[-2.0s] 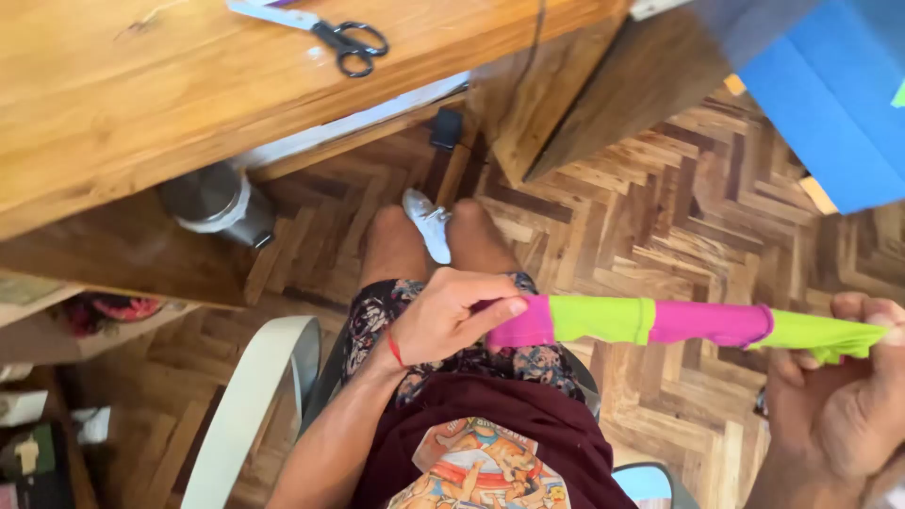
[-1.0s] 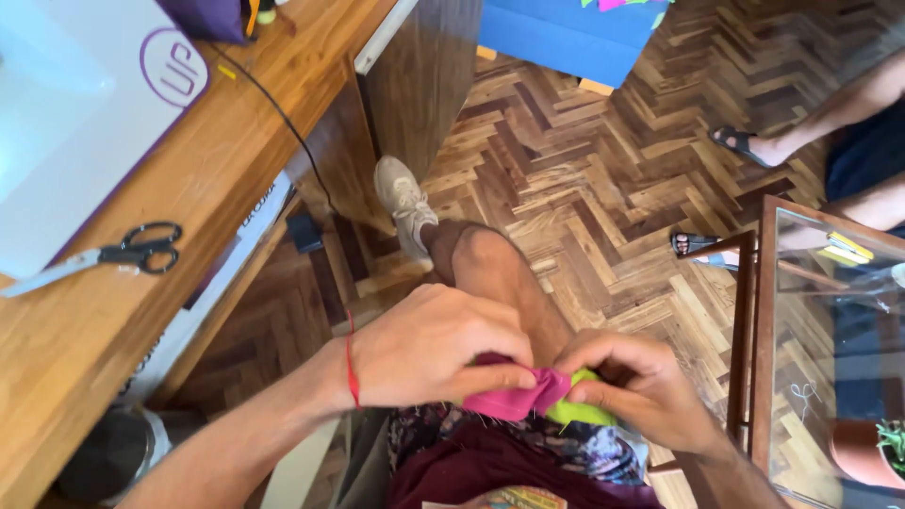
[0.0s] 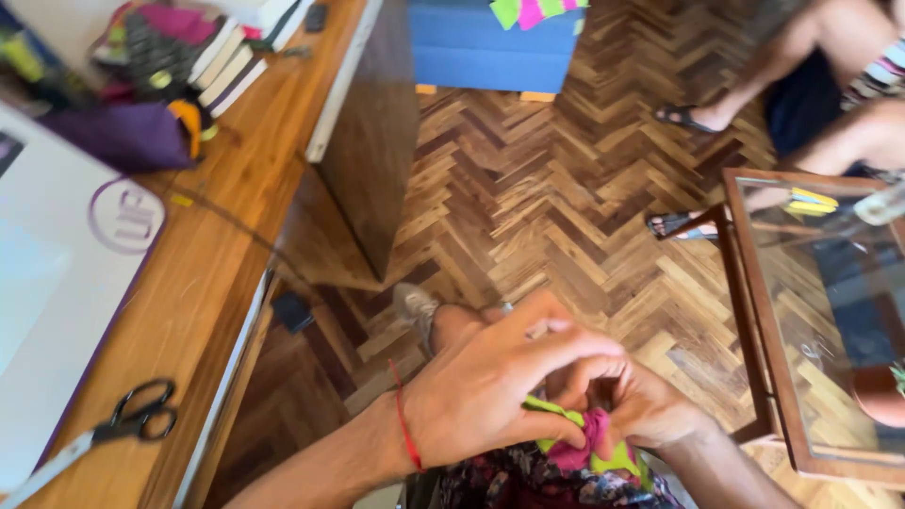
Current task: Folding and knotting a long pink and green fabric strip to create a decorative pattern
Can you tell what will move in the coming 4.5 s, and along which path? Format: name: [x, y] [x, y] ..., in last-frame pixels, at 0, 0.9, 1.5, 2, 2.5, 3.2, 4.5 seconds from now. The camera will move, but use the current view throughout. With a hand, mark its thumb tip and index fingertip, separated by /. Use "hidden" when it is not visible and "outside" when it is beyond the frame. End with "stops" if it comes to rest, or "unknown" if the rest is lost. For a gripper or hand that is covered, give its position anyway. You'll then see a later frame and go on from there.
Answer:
pink and green fabric strip: [587, 438] [530, 423] [528, 424] [531, 456] [532, 433] [544, 418] [536, 428]
left hand: [583, 435]/[611, 359] [498, 409]/[492, 446] [488, 418]/[484, 429] [503, 429]/[500, 461] [489, 411]/[496, 445] [527, 428]/[524, 421] [535, 434]/[526, 456]
right hand: [604, 442]/[573, 408] [607, 432]/[614, 433] [623, 444]/[638, 455] [561, 443]/[550, 420] [578, 414]/[579, 411] [606, 395]/[598, 396] [568, 398]/[566, 395]

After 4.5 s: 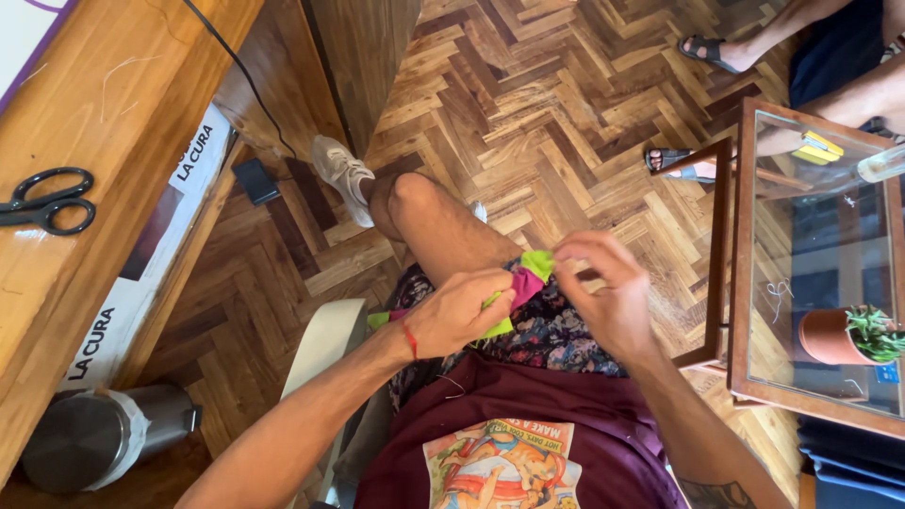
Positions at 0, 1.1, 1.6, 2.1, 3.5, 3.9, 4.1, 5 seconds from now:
pink and green fabric strip: [515, 288] [496, 277] [497, 277] [498, 279] [492, 274] [503, 276] [500, 288] [561, 273]
left hand: [514, 291]/[499, 312] [478, 284]/[476, 284] [477, 286]/[475, 283] [477, 283]/[476, 282] [473, 280]/[471, 275] [479, 277]/[472, 273] [474, 288]/[467, 283] [456, 255]/[456, 258]
right hand: [554, 266]/[552, 261] [551, 279]/[534, 277] [530, 299]/[534, 276] [530, 294]/[533, 288] [509, 289]/[512, 290] [544, 285]/[553, 284] [550, 295]/[559, 292] [754, 282]/[752, 286]

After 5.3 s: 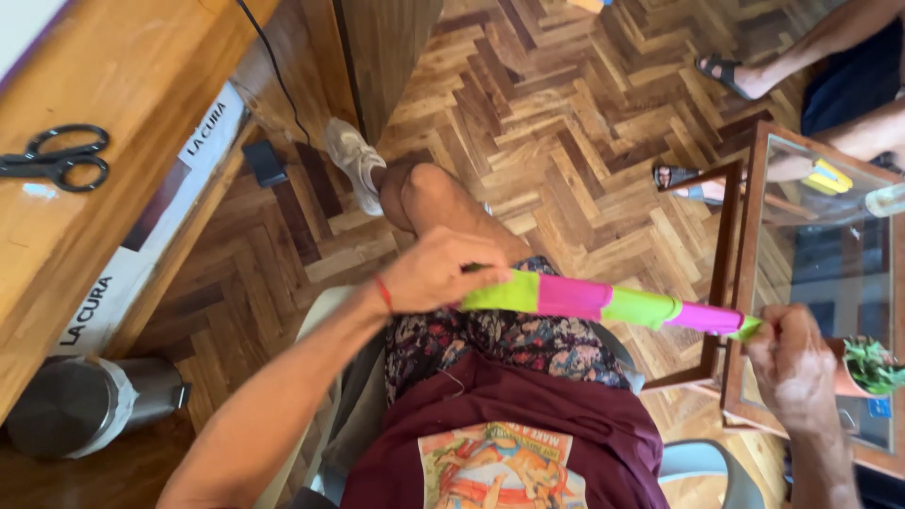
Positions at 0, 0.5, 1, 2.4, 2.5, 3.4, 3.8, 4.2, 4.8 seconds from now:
pink and green fabric strip: [594, 300] [520, 329] [537, 375] [555, 335] [550, 343] [546, 309] [511, 288] [517, 282] [525, 275]
left hand: [508, 278]/[504, 289] [527, 319]/[524, 318] [563, 373]/[552, 341] [547, 338]/[527, 345] [558, 346]/[547, 352] [520, 307]/[504, 319] [480, 276]/[467, 279] [481, 264]/[471, 265] [479, 269]/[462, 269]
right hand: [766, 327]/[772, 328] [550, 344]/[535, 338] [556, 370]/[528, 343] [580, 337]/[579, 326] [571, 343]/[566, 336] [652, 290]/[650, 291] [591, 322]/[600, 319] [552, 287]/[549, 285] [599, 279]/[598, 274]

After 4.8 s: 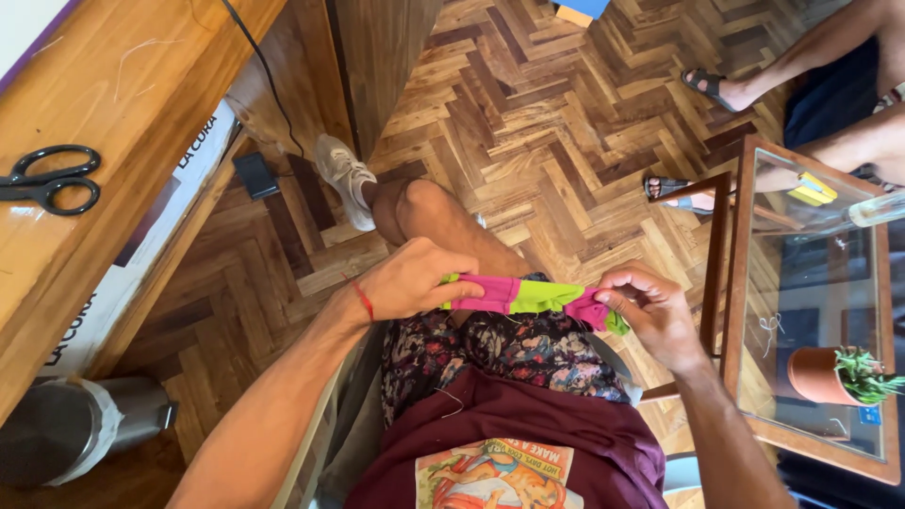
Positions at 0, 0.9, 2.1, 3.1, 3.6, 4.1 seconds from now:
pink and green fabric strip: [526, 296] [487, 289] [517, 271] [505, 270] stops
left hand: [481, 291]/[464, 291] [446, 212]/[454, 234] [506, 272]/[492, 272] [486, 272]/[477, 264] stops
right hand: [599, 299]/[598, 293] [542, 318]/[551, 320] [545, 280]/[553, 284] [565, 301]/[563, 285] [554, 293]/[559, 287] [588, 285]/[582, 288]

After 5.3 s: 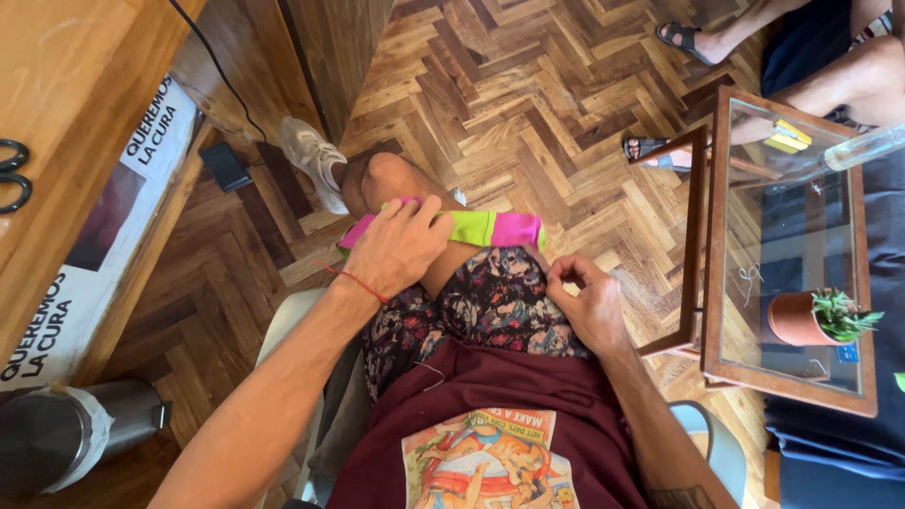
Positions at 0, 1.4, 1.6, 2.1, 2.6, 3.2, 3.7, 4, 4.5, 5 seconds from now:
pink and green fabric strip: [464, 228] [442, 227] [438, 225] [518, 210] [538, 272] [466, 277] [484, 293] [493, 310] [492, 287] [485, 259]
left hand: [448, 236]/[433, 234] [485, 246]/[468, 250] [485, 248]/[466, 252] [387, 182]/[397, 201] [446, 258]/[441, 253] [447, 271]/[453, 264] [490, 323]/[492, 231] [494, 349]/[495, 244] [481, 291]/[481, 280] [479, 250]/[458, 295]
right hand: [545, 281]/[547, 280] [511, 233]/[516, 232] [490, 252]/[493, 213] [662, 215]/[660, 211] [700, 277]/[693, 273] [482, 278]/[467, 271] [483, 305]/[475, 287] [498, 318]/[476, 296] [506, 288]/[503, 268] [509, 309]/[525, 227]

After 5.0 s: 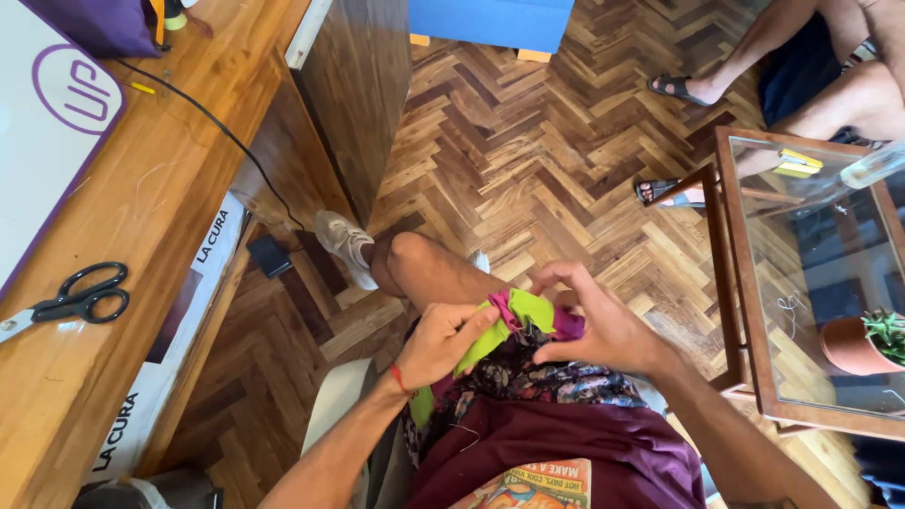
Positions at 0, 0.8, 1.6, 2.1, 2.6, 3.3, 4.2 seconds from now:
pink and green fabric strip: [502, 314] [496, 307] [489, 325] [503, 306] [497, 291] [455, 271] [476, 292]
left hand: [494, 307]/[481, 350] [482, 300]/[480, 343] [451, 322]/[417, 334] [433, 302]/[400, 316] [425, 303]/[416, 326] [373, 233]/[398, 233] [392, 250]/[396, 276]
right hand: [530, 359]/[535, 281] [561, 294]/[570, 297] [582, 308]/[571, 310] [586, 316]/[588, 320] [627, 265]/[620, 268] [581, 316]/[587, 313] [574, 301]/[580, 287]

